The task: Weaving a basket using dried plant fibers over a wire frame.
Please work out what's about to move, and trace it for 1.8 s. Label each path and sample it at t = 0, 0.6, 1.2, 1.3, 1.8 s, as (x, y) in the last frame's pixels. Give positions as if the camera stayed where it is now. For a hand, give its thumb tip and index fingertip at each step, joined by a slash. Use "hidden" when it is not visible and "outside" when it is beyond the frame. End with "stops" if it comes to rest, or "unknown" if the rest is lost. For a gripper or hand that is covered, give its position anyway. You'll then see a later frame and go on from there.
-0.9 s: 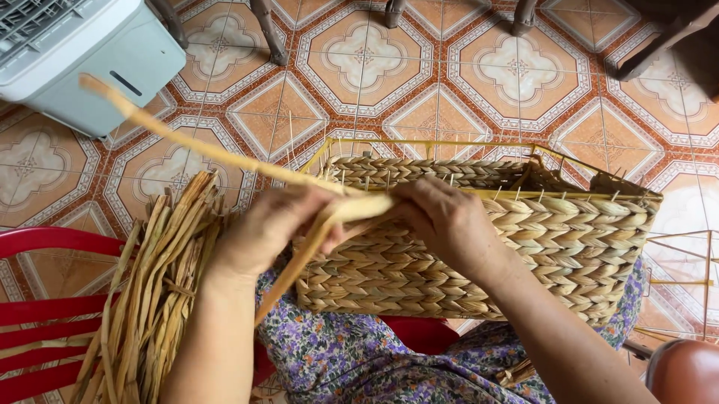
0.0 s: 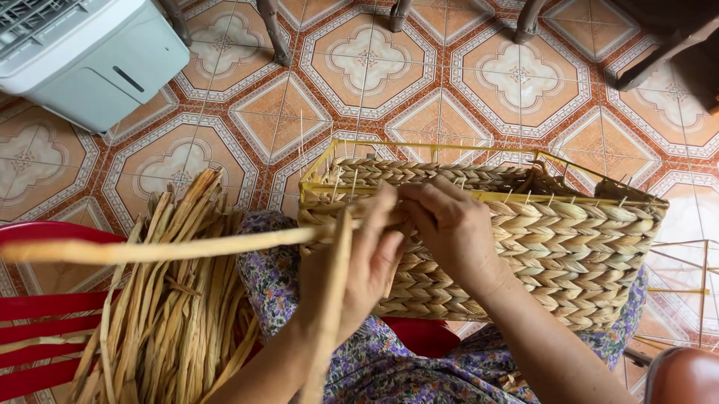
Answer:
long dried fiber strand: (208, 246) (360, 204) (397, 210) (385, 211) (379, 209)
tan dried fiber strand: (333, 297) (366, 230) (393, 230) (380, 236) (276, 277)
left hand: (394, 226)/(383, 196) (357, 214)/(352, 210) (386, 211)/(388, 214) (370, 215)/(370, 216) (398, 253)/(356, 223)

